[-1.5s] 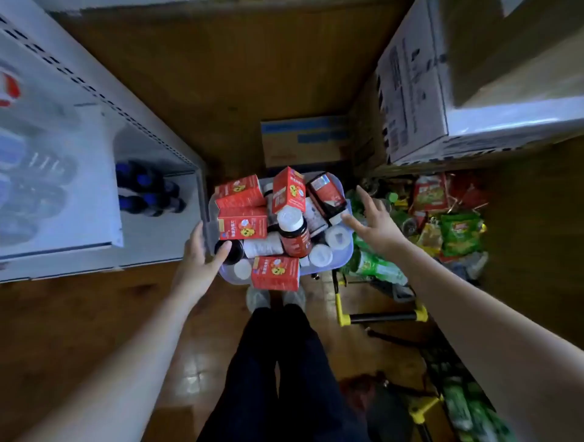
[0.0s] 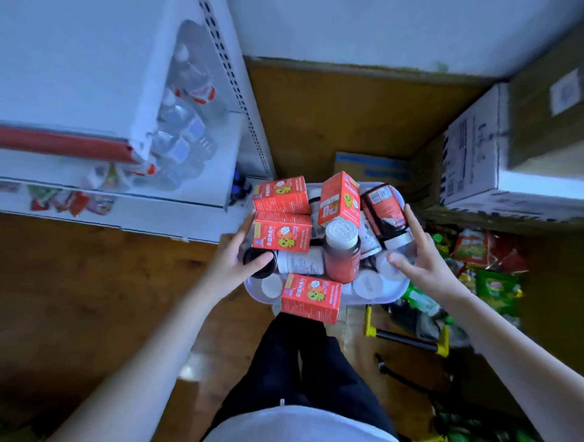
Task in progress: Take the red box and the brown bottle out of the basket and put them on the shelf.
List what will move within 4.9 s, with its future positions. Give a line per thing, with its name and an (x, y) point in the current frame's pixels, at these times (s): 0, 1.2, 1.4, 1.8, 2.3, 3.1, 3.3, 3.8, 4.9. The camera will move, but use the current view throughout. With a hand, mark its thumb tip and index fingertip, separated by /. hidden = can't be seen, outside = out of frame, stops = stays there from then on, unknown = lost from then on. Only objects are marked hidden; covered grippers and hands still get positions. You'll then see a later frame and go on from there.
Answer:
clear plastic basket of medicines: (328, 246) outside outside outside outside outside outside outside outside
red box with yellow cartoon: (282, 233) outside outside outside outside outside outside outside outside
brown bottle with red label and white cap: (341, 252) outside outside outside outside outside outside outside outside
red box with yellow cartoon: (339, 198) outside outside outside outside outside outside outside outside
brown bottle with red label and white cap: (387, 216) outside outside outside outside outside outside outside outside
left hand: (269, 255)/(260, 215) outside outside outside outside outside outside outside outside
right hand: (382, 251)/(407, 203) outside outside outside outside outside outside outside outside

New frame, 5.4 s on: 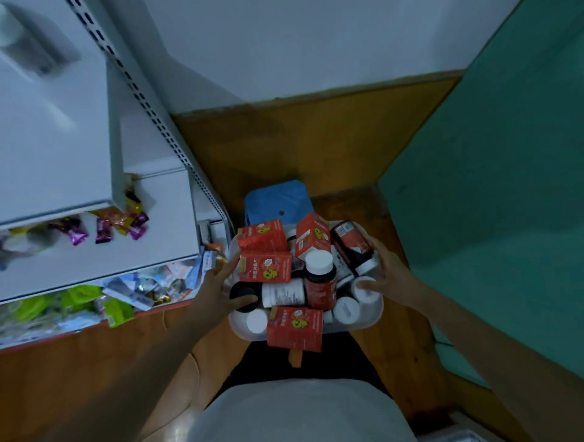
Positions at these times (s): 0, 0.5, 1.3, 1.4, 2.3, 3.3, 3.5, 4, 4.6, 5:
clear plastic basket of medicines: (306, 283) (298, 205) (290, 195) (290, 195) (290, 199) (290, 199) (290, 199) (290, 199) hidden hidden
red box with yellow cartoon: (265, 267) (265, 201) (263, 194) (264, 195) (268, 189) (262, 183) (253, 158) (102, 109) outside outside
brown bottle with red label and white cap: (320, 280) (308, 197) (298, 190) (299, 190) (297, 184) (311, 167) (303, 134) (161, 8) outside outside
red box with yellow cartoon: (312, 234) (295, 171) (287, 170) (287, 170) (287, 172) (287, 172) (287, 172) (287, 172) hidden hidden
brown bottle with red label and white cap: (354, 247) (327, 176) (315, 173) (315, 173) (312, 171) (312, 171) (312, 171) (312, 171) hidden hidden
left hand: (258, 299)/(241, 252) (264, 226)/(246, 200) (263, 214)/(244, 190) (264, 214)/(244, 191) (268, 200)/(260, 179) (262, 195)/(252, 173) (262, 169)/(243, 152) (139, 126)/(83, 97) outside unknown
right hand: (357, 286)/(361, 239) (334, 194)/(329, 163) (318, 187)/(316, 164) (318, 188)/(317, 164) (294, 191)/(303, 180) (302, 177)/(312, 159) (293, 143)/(302, 129) (155, 31)/outside outside outside

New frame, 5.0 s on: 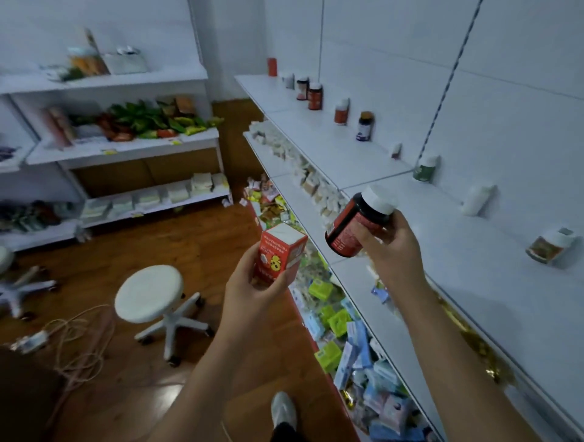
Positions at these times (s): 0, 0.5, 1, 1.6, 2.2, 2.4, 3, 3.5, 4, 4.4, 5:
red box with yellow cartoon: (279, 254) (268, 160) (255, 131) (271, 97) (291, 96) (291, 94) (293, 99) (279, 93) (250, 78) (238, 72) (259, 69)
brown bottle with red label and white cap: (359, 221) (319, 144) (294, 119) (306, 98) (319, 99) (324, 107) stops
left hand: (292, 271)/(273, 242) (276, 164)/(263, 147) (258, 130)/(250, 121) (270, 96)/(268, 89) (289, 96)/(290, 88) (288, 94)/(291, 87) (287, 98)/(291, 93) (273, 85)/(278, 87) (246, 71)/(246, 70) (238, 69)/(237, 61) (255, 69)/(261, 59)
right hand: (353, 227)/(369, 207) (314, 140)/(326, 133) (289, 115)/(300, 111) (301, 94)/(310, 91) (311, 99)/(323, 92) (313, 112)/(327, 106) (312, 111)/(323, 119) (299, 111)/(309, 118) (267, 94)/(279, 91) (251, 84)/(264, 88) (262, 75)/(273, 78)

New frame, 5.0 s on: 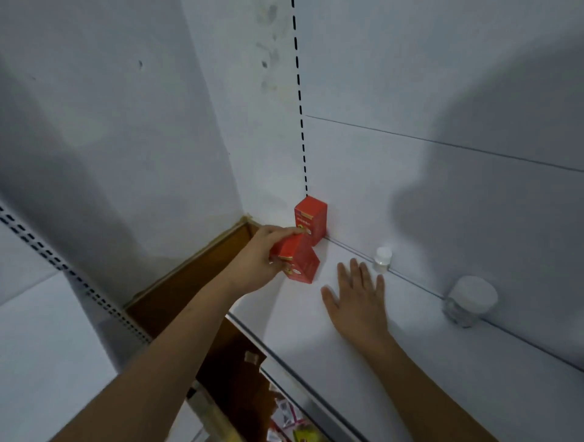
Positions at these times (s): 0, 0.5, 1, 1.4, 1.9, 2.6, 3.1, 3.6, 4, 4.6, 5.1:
red box with yellow cartoon: (297, 257) (306, 258) (308, 255) (328, 236) (328, 229) (327, 232) (327, 232) hidden hidden hidden hidden
left hand: (288, 265)/(300, 231) (270, 264)/(280, 233) (274, 266)/(276, 248) (274, 267)/(276, 250) (274, 267)/(276, 251) (295, 291)/(300, 263) outside unknown
right hand: (328, 286)/(343, 262) (334, 282)/(347, 263) (297, 268)/(320, 257) (320, 249)/(332, 242) (323, 242)/(333, 244) (338, 250)/(369, 234) unknown

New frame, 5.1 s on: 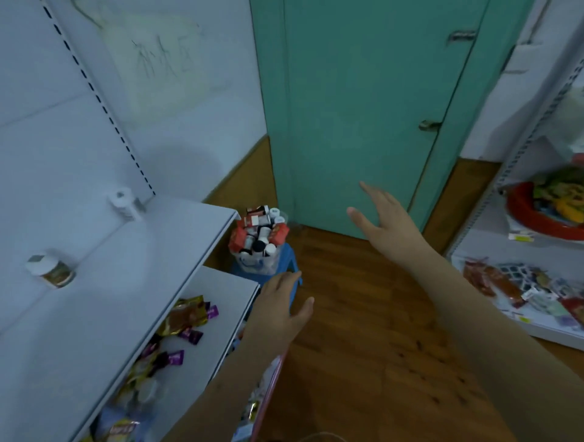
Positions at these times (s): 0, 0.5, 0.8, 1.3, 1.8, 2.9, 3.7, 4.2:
red box with yellow cartoon: (255, 221) (255, 221) (255, 221) (255, 221) (255, 221) (249, 216) (209, 152) (258, 185)
brown bottle with red label and white cap: (257, 211) (257, 211) (257, 211) (257, 211) (257, 211) (254, 205) (204, 125) (212, 156)
left hand: (313, 294)/(300, 267) (306, 196)/(297, 188) (283, 152)/(275, 147) (241, 157)/(229, 157) (256, 199)/(244, 203) (258, 209)/(241, 220) (223, 150)/(212, 154) (266, 176)/(260, 186)
right hand: (349, 207)/(362, 181) (315, 144)/(322, 134) (296, 110)/(301, 105) (251, 130)/(251, 127) (245, 178)/(242, 177) (252, 205)/(255, 205) (203, 118)/(199, 132) (205, 148)/(202, 167)

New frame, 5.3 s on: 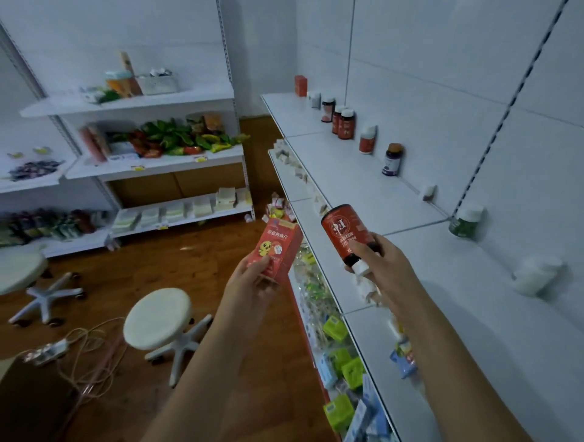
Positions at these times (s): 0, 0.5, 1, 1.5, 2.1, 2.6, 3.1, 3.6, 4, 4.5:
red box with yellow cartoon: (276, 250) (266, 190) (253, 144) (281, 130) (308, 126) (310, 127) (311, 128) (310, 126) (297, 102) (286, 93)
brown bottle with red label and white cap: (350, 239) (321, 168) (290, 127) (310, 121) (314, 114) (311, 115) (323, 118) (322, 118) (322, 118) hidden
left hand: (270, 259)/(271, 252) (259, 185)/(259, 186) (243, 137)/(247, 141) (277, 125)/(281, 127) (302, 121)/(305, 115) (300, 123)/(308, 116) (300, 124)/(308, 117) (288, 118)/(293, 119) (265, 106)/(270, 102) (262, 92)/(265, 89)
right hand: (347, 242)/(350, 237) (321, 173)/(329, 168) (291, 131)/(298, 130) (312, 125)/(320, 123) (315, 118)/(324, 114) (308, 124)/(322, 115) (317, 127)/(327, 127) (295, 121)/(311, 115) (285, 99)/(295, 96) (277, 89)/(286, 87)

